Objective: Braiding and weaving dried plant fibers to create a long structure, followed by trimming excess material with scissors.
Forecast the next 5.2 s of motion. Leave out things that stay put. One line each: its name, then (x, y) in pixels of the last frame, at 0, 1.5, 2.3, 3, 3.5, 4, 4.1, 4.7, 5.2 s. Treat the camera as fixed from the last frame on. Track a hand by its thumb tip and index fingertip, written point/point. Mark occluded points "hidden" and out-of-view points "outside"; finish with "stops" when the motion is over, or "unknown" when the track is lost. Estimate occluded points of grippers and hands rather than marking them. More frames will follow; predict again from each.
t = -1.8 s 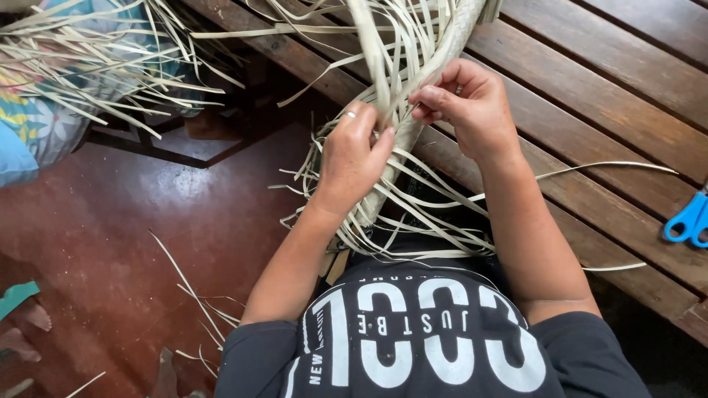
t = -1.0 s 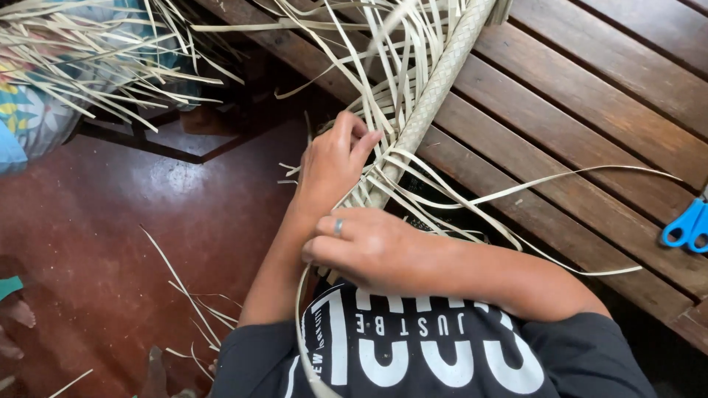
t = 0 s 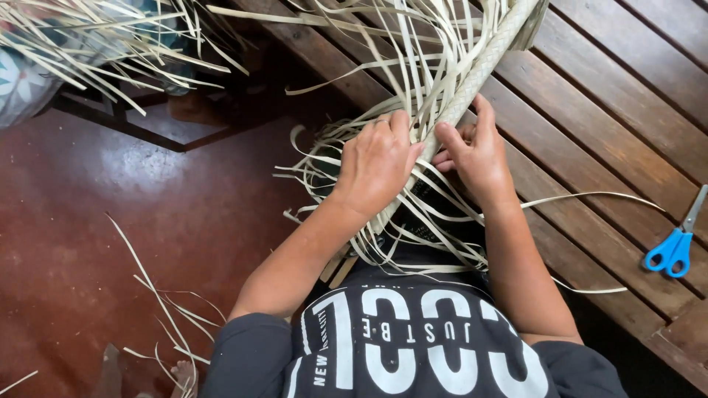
woven palm-leaf roll on wooden sticks: (446, 122) (438, 130) (444, 110) (434, 106) (446, 102) (451, 110) (449, 112) (447, 126) (442, 128)
left hand: (424, 149)/(400, 132) (401, 165)/(381, 168) (391, 160)/(382, 169) (389, 163)/(380, 174) (392, 167)/(386, 173) (392, 163)/(394, 165) (393, 164)/(390, 165) (406, 166)/(403, 173) (398, 162)/(392, 167)
right hand: (439, 123)/(473, 97) (442, 128)/(471, 101) (412, 145)/(421, 153) (406, 148)/(413, 137) (398, 153)/(403, 144) (411, 158)/(400, 147) (411, 159)/(399, 153) (426, 203)/(427, 194) (429, 179)/(436, 175)

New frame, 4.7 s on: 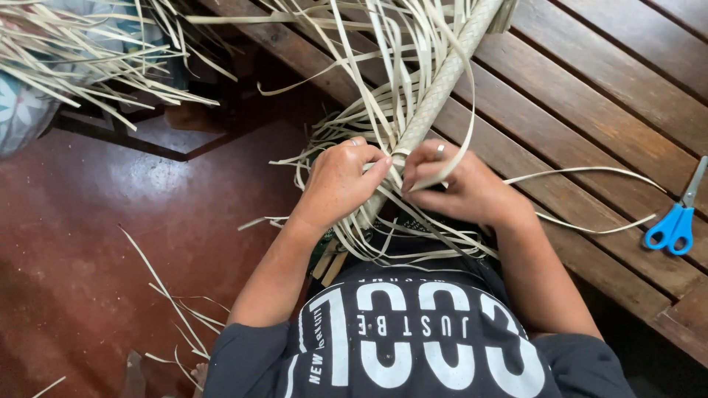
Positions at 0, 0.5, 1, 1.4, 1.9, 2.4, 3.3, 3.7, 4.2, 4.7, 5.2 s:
woven palm-leaf roll on wooden sticks: (421, 119) (420, 121) (424, 111) (425, 121) (437, 94) (426, 108) (424, 118) (426, 113) (431, 107) (424, 111) (425, 114)
left hand: (386, 162)/(384, 170) (379, 159)/(374, 164) (384, 166)/(378, 166) (382, 148)/(368, 171) (386, 153)/(383, 155) (390, 158)/(376, 160) (386, 150)/(385, 146) (387, 152)/(385, 151) (396, 148)/(396, 143) (401, 146)/(395, 145) (392, 150)/(385, 152)
right hand: (405, 198)/(406, 189) (412, 173)/(419, 169) (408, 136)/(402, 144) (467, 99)/(472, 81) (399, 147)/(399, 135) (392, 125)/(398, 122) (412, 162)/(415, 164) (414, 124)/(411, 129) (414, 152)/(406, 135) (410, 133)/(419, 127) (404, 123)/(409, 110)

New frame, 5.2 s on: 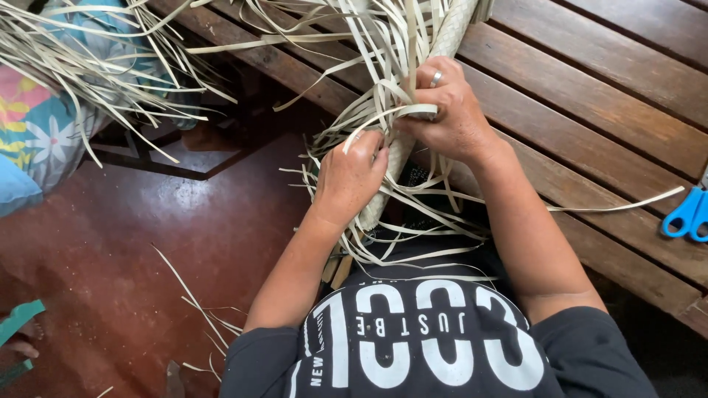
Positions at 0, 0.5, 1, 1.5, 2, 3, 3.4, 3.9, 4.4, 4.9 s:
woven palm-leaf roll on wooden sticks: (409, 113) (408, 121) (411, 118) (415, 116) (408, 111) (391, 137) (394, 144) (395, 152) (402, 148) (402, 154)
dark tie strap: hidden hidden hidden hidden hidden (328, 248) (328, 248) (335, 256) (324, 281) (378, 248)
left hand: (381, 151)/(375, 154) (377, 141)/(372, 156) (378, 137)/(374, 148) (298, 40)/(276, 15) (367, 166)/(360, 166) (324, 250)/(317, 258) (352, 275)/(340, 228) (363, 272)/(350, 214) (373, 261)/(360, 209) (378, 263)/(362, 208)
right hand: (388, 124)/(391, 111) (431, 151)/(429, 137) (441, 168)/(413, 147) (474, 248)/(478, 256) (374, 154)/(362, 140) (376, 250)/(372, 244) (400, 248)/(392, 227) (365, 253)/(363, 246) (321, 313)/(318, 305) (404, 252)/(397, 250)

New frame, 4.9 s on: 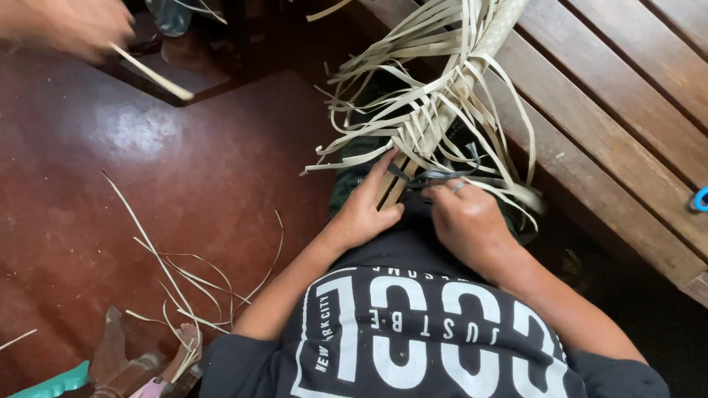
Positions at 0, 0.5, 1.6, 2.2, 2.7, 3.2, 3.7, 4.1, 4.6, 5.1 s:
dark tie strap: (431, 177) (426, 190) (436, 181) (439, 186) (428, 181) (425, 176) (440, 183) (447, 189) (436, 183) (439, 194)
left hand: (406, 205)/(397, 143) (409, 206)/(405, 145) (426, 202)/(411, 144) (430, 198)/(415, 143) (429, 191)/(414, 144) (406, 176)/(410, 147) (438, 198)/(417, 143) (436, 193)/(419, 142) (430, 192)/(413, 146) (431, 194)/(411, 145)
right hand: (436, 197)/(429, 194) (421, 185)/(425, 180) (425, 180)/(432, 171) (434, 190)/(437, 190) (460, 210)/(448, 186) (420, 197)/(429, 198) (453, 179)/(446, 177) (440, 179)/(438, 176) (435, 192)/(448, 189) (497, 214)/(504, 207)

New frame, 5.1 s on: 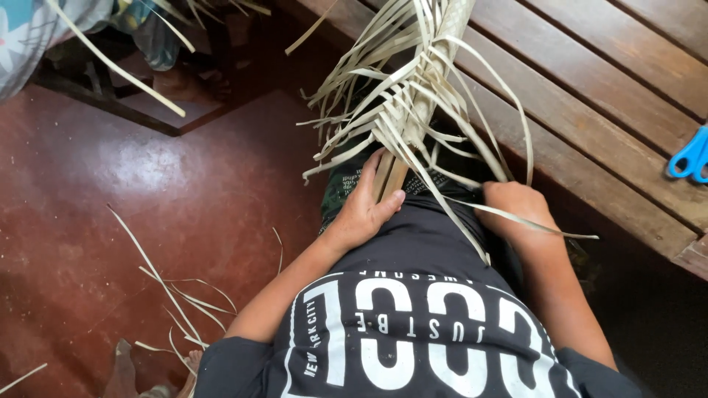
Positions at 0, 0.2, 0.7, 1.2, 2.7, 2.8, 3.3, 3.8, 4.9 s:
woven palm-leaf roll on wooden sticks: (429, 86) (434, 89) (439, 81) (437, 75) (443, 62) (444, 62) (440, 64) (444, 59) (438, 65)
left hand: (403, 191)/(384, 147) (411, 192)/(384, 140) (400, 182)/(393, 145) (388, 168)/(397, 156) (398, 135)/(401, 135) (396, 136)/(402, 133) (390, 138)/(394, 135) (393, 127)/(390, 132) (396, 139)/(398, 133)
right hand: (481, 209)/(489, 202) (417, 202)/(411, 198) (396, 170)/(403, 163) (393, 169)/(405, 166) (400, 164)/(410, 149) (399, 164)/(407, 149) (394, 163)/(409, 176) (396, 160)/(417, 155) (398, 171)/(406, 173)

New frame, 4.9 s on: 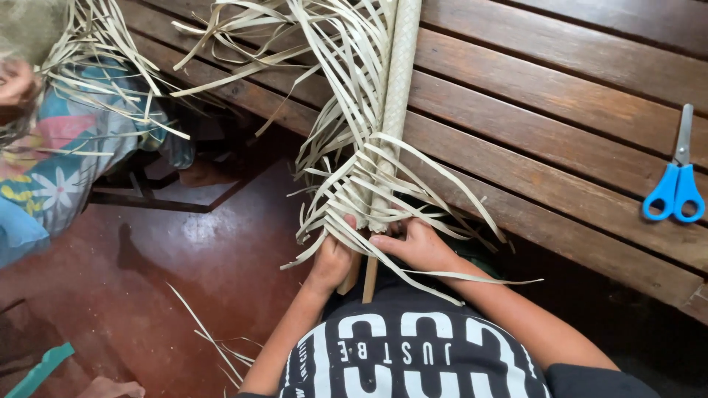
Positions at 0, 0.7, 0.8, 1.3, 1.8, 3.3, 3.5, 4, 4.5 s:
woven palm-leaf roll on wooden sticks: (389, 137) (389, 125) (387, 125) (386, 125) (386, 124) (383, 140) (379, 138) (370, 139) (365, 140)
dark tie strap: hidden (431, 197) (447, 239) hidden hidden (399, 148) (407, 143) (561, 94) (512, 231)
left hand: (359, 217)/(365, 205) (353, 216)/(368, 227) (350, 217)/(365, 229) (352, 215)/(365, 226) (352, 211)/(364, 230) (391, 232)/(366, 196) (383, 230)/(364, 194) (362, 222)/(363, 195) (360, 226)/(361, 196)
right hand: (373, 240)/(386, 235) (406, 144)/(399, 133) (397, 137)/(390, 126) (393, 160)/(376, 152) (401, 164)/(374, 152) (381, 97)/(399, 78) (386, 96)/(398, 85) outside/(573, 9) (386, 240)/(403, 249)

